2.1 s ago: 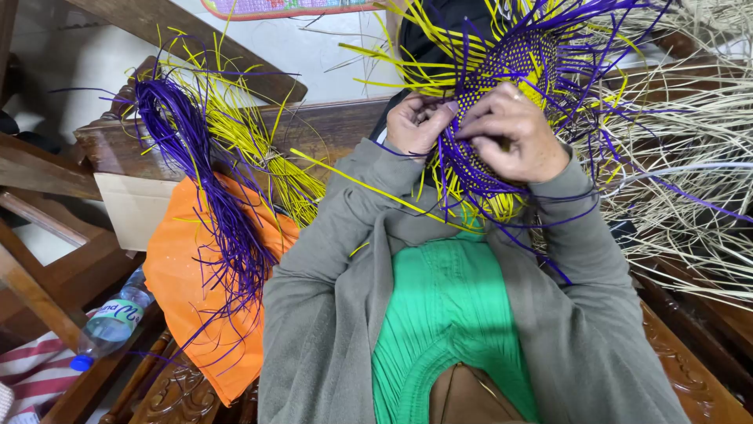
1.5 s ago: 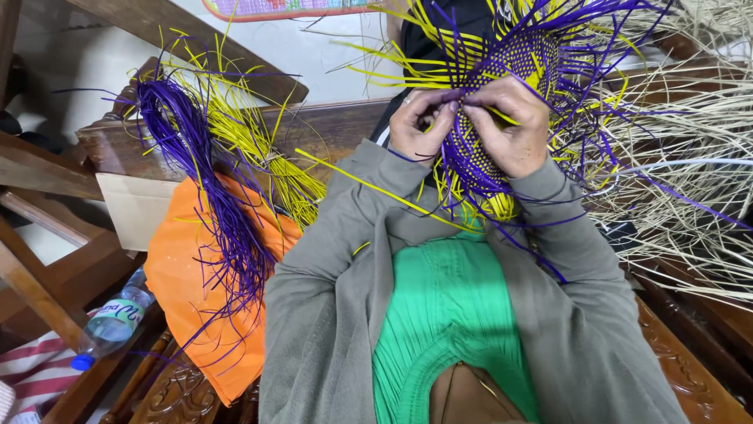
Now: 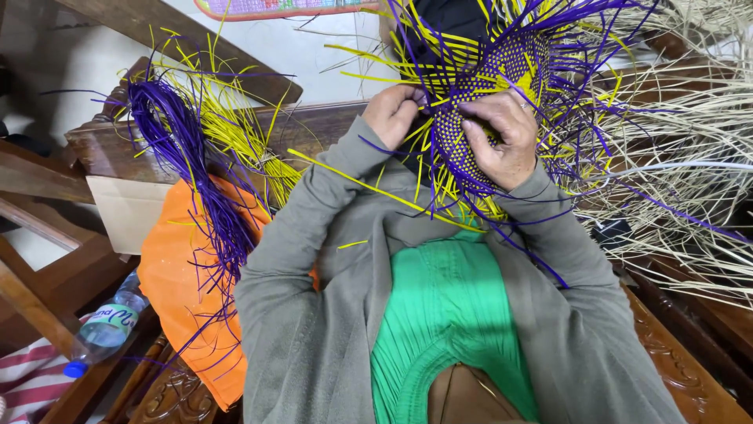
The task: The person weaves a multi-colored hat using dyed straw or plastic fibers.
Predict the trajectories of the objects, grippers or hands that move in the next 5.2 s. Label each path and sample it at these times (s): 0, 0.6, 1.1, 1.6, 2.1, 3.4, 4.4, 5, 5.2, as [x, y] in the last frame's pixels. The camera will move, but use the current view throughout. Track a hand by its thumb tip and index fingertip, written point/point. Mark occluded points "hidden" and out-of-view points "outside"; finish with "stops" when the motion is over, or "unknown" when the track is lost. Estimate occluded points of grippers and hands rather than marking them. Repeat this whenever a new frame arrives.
left hand: [412, 103]/[422, 97] [434, 108]/[435, 107] [439, 114]/[439, 111] [434, 106]/[441, 97] [437, 107]/[445, 100] [447, 109]/[444, 105] [441, 104]/[446, 99] [447, 106]/[441, 95] [447, 108]/[445, 96]
right hand: [465, 122]/[467, 107] [459, 124]/[465, 103] [449, 104]/[454, 94] [452, 105]/[452, 97] [457, 127]/[447, 114] [463, 99]/[462, 91] [464, 126]/[462, 116] [462, 108]/[458, 89] [459, 108]/[457, 88]

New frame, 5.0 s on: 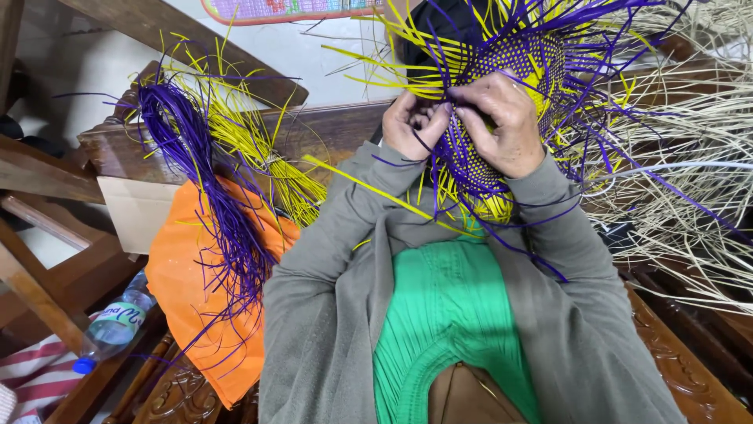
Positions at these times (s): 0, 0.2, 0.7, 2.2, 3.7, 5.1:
right hand: [461, 110]/[456, 91] [458, 110]/[455, 90] [445, 148]/[445, 140] [452, 99]/[465, 91] [461, 92]/[468, 82] [467, 115]/[472, 109]

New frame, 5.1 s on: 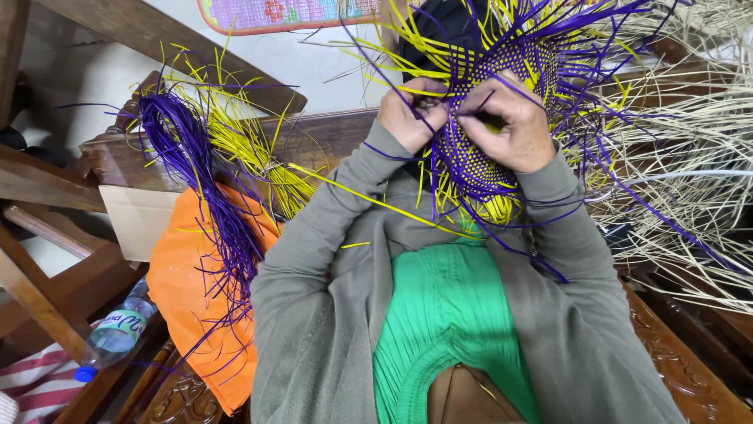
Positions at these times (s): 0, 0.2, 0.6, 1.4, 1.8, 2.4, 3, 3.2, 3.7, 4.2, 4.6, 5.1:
left hand: [443, 109]/[443, 91] [442, 112]/[443, 93] [441, 103]/[438, 92] [447, 97]/[439, 92] [447, 104]/[443, 89] [445, 95]/[446, 92] [426, 102]/[430, 93] [436, 104]/[429, 103] [436, 102]/[436, 94] [434, 96]/[438, 91] [441, 99]/[435, 95] [440, 95]/[437, 89]
right hand: [462, 118]/[467, 112] [465, 103]/[471, 96] [457, 110]/[463, 99] [459, 105]/[465, 99] [465, 112]/[463, 96] [424, 146]/[422, 136] [473, 106]/[473, 92] [450, 113]/[450, 98] [451, 94]/[454, 87] [450, 101]/[455, 96] [450, 83]/[455, 78] [454, 102]/[458, 94]

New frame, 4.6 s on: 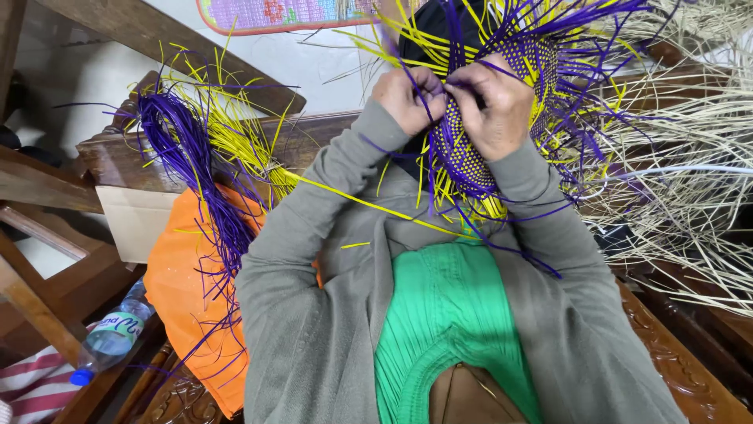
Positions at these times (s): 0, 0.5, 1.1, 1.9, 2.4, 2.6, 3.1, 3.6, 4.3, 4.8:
left hand: [442, 100]/[435, 95] [441, 96]/[438, 89] [447, 98]/[443, 93] [449, 97]/[445, 91] [452, 94]/[444, 95] [445, 134]/[438, 121] [450, 122]/[445, 121] [452, 121]/[447, 112] [448, 116]/[446, 103] [441, 111]/[444, 118]
right hand: [452, 83]/[457, 78] [455, 103]/[460, 94] [464, 85]/[462, 79] [463, 109]/[467, 103] [437, 213]/[435, 195] [455, 222]/[465, 209] [453, 205]/[450, 192] [454, 148]/[463, 138] [457, 124]/[463, 112] [432, 168]/[429, 158]

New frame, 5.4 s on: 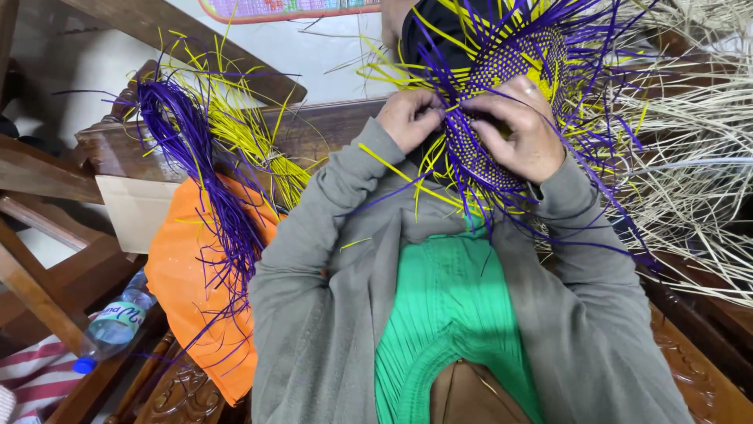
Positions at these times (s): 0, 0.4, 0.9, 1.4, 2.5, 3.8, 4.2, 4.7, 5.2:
purple and yellow woven hat: [506, 108] [513, 107] [520, 106] [529, 113] [540, 109] [532, 104] stops
left hand: [439, 115]/[439, 114] [443, 113]/[442, 116] [443, 114]/[447, 113] [459, 116]/[452, 117] [464, 110]/[470, 95] [463, 104]/[464, 94] [462, 104]/[459, 105] [457, 102]/[455, 101] [475, 101]/[474, 94]
right hand: [477, 124]/[469, 103] [461, 119]/[459, 105] [471, 133]/[465, 112] [472, 113]/[477, 99] [480, 109]/[484, 99] [482, 107]/[485, 93] [482, 94]/[481, 83] [489, 124]/[484, 112] [456, 146]/[474, 136]

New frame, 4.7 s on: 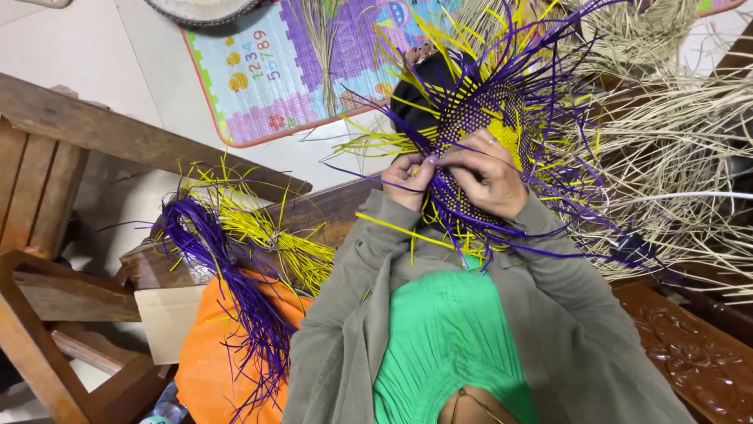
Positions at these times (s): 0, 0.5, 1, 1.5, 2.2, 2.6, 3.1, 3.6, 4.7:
purple and yellow woven hat: [485, 151] [487, 151] [488, 154] [488, 156] [509, 175] [557, 211] [495, 161] [485, 156] [488, 164]
left hand: [432, 161]/[431, 161] [444, 156]/[442, 152] [442, 159]/[438, 148] [442, 160]/[435, 145] [468, 173]/[469, 161] [516, 199]/[519, 189] [445, 171]/[447, 158] [433, 165]/[431, 152] [439, 173]/[441, 164]
right hand: [451, 170]/[442, 162] [432, 193]/[443, 183] [437, 189]/[447, 180] [453, 163]/[453, 151] [481, 169]/[481, 159] [524, 209]/[528, 203] [431, 212]/[426, 204] [443, 203]/[434, 192] [450, 176]/[449, 166]

